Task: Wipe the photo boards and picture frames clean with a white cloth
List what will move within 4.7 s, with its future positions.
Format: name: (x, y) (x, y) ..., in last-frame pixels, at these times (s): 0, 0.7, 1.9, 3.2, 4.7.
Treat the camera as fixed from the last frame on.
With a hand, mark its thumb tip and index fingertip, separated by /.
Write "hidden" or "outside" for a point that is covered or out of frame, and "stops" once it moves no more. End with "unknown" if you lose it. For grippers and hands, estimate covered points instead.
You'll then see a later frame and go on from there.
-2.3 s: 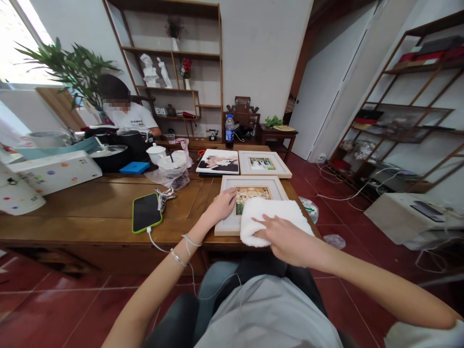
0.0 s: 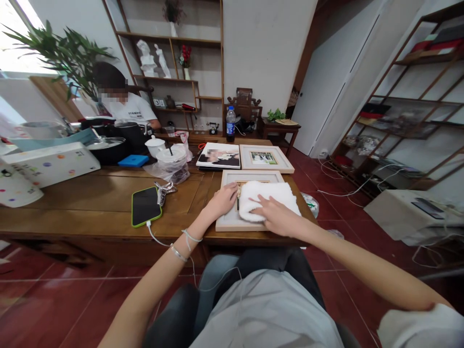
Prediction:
white fluffy cloth: (268, 199) (267, 201) (265, 208) (293, 212) (303, 222)
wooden frame with golden-toned wedding photo: (252, 197) (252, 197) (256, 198) (254, 196) (230, 161)
left hand: (238, 193)/(242, 190) (238, 193)/(243, 189) (243, 191)/(241, 190) (238, 193)/(235, 179) (192, 160)/(195, 158)
right hand: (270, 219)/(248, 211) (270, 218)/(247, 217) (264, 226)/(243, 226) (294, 230)/(275, 225) (314, 244)/(296, 247)

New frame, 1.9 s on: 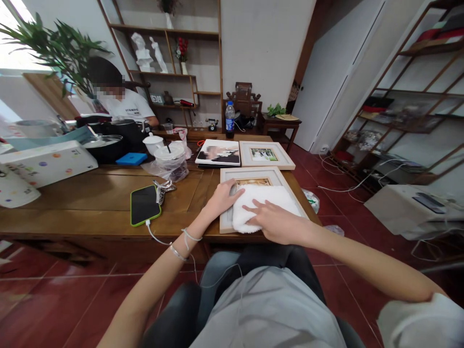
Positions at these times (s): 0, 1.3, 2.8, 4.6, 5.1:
white fluffy cloth: (265, 206) (294, 210) (304, 219) stops
wooden frame with golden-toned wedding photo: (256, 195) (254, 194) (228, 159) hidden (344, 121)
wooden frame with green garden wedding photo: (265, 154) (265, 154) (265, 154) (272, 145) (263, 150)
left hand: (243, 189)/(241, 187) (238, 191)/(235, 176) (191, 158)/(194, 156) (265, 155)/(262, 152) (236, 170)/(234, 164)
right hand: (265, 224)/(244, 224) (295, 228)/(276, 223) (315, 242)/(297, 245) unknown

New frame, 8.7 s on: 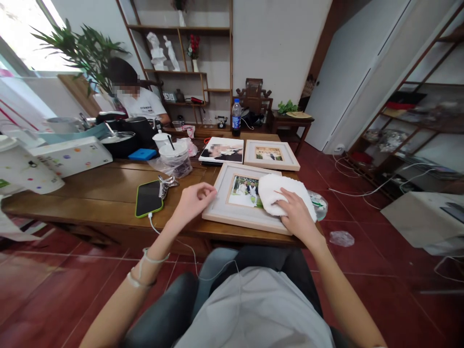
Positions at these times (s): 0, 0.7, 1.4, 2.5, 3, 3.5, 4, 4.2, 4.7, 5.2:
white fluffy cloth: (286, 195) (285, 194) (285, 194) (282, 183) (282, 182) (289, 163) (277, 171) (278, 170) (275, 170) (279, 197)
left hand: (217, 192)/(215, 194) (227, 193)/(233, 183) (229, 188)/(233, 182) (230, 189)/(235, 179) (225, 189)/(230, 181) (226, 188)/(230, 181) (228, 187)/(232, 182) stops
right hand: (288, 215)/(271, 202) (288, 214)/(273, 203) (289, 215)/(274, 206) (286, 199)/(269, 192) (286, 200)/(270, 192) (293, 180)/(281, 171) (277, 182)/(266, 174) (278, 181)/(266, 174) (275, 180)/(262, 174) (276, 214)/(260, 208)

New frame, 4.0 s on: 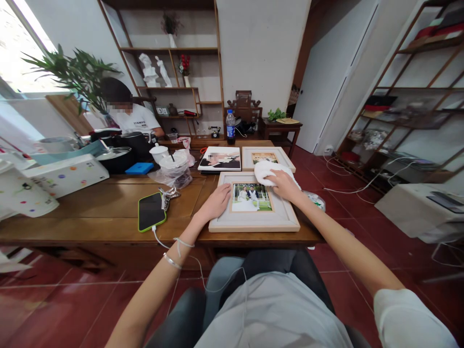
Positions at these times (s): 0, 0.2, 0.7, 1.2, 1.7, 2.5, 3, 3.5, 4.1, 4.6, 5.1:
white fluffy cloth: (276, 174) (276, 173) (273, 174) (280, 198) (275, 185) (271, 213) (269, 176) (272, 209) (268, 193) (265, 195) (259, 189)
right hand: (277, 185)/(265, 178) (277, 184)/(265, 178) (274, 184)/(261, 179) (279, 215)/(264, 211) (276, 199)/(259, 191) (277, 235)/(252, 226) (272, 190)/(254, 186) (279, 228)/(254, 223) (269, 208)/(250, 205) (270, 213)/(248, 206) (259, 201)/(243, 201)

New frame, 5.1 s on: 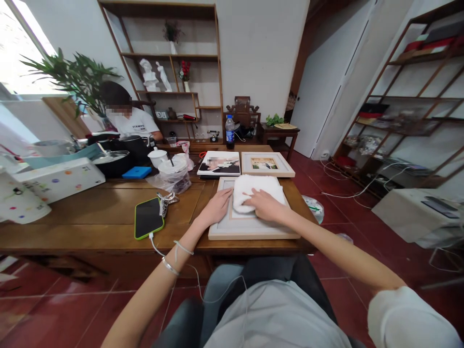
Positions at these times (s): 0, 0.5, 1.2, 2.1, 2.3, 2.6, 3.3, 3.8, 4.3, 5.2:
white fluffy cloth: (259, 194) (261, 201) (261, 216) (249, 210) (267, 213) (288, 194) (271, 180) (280, 168) (279, 202) (276, 192)
right hand: (259, 206)/(243, 206) (266, 217)/(244, 216) (259, 233)/(241, 232) (242, 232)/(230, 227) (262, 234)/(248, 230) (294, 197)/(276, 195) (272, 190)/(258, 192) (283, 180)/(268, 175) (282, 219)/(264, 215) (277, 207)/(260, 203)

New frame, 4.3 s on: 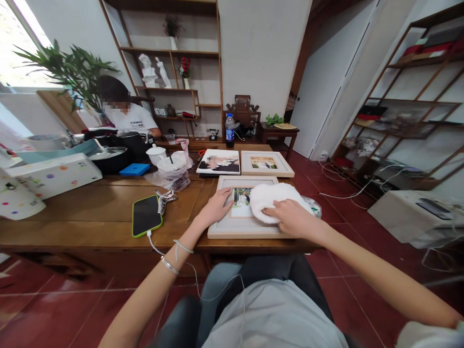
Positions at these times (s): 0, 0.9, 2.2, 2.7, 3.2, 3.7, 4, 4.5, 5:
white fluffy cloth: (279, 202) (276, 192) (280, 216) (268, 180) (279, 219) (270, 189) (265, 179) (277, 226) (267, 175)
right hand: (282, 219)/(264, 214) (276, 207)/(259, 202) (287, 238)/(260, 228) (271, 194)/(254, 189) (286, 241)/(259, 233) (270, 204)/(254, 193) (267, 195)/(250, 188) (284, 251)/(254, 239) (267, 191)/(251, 184)

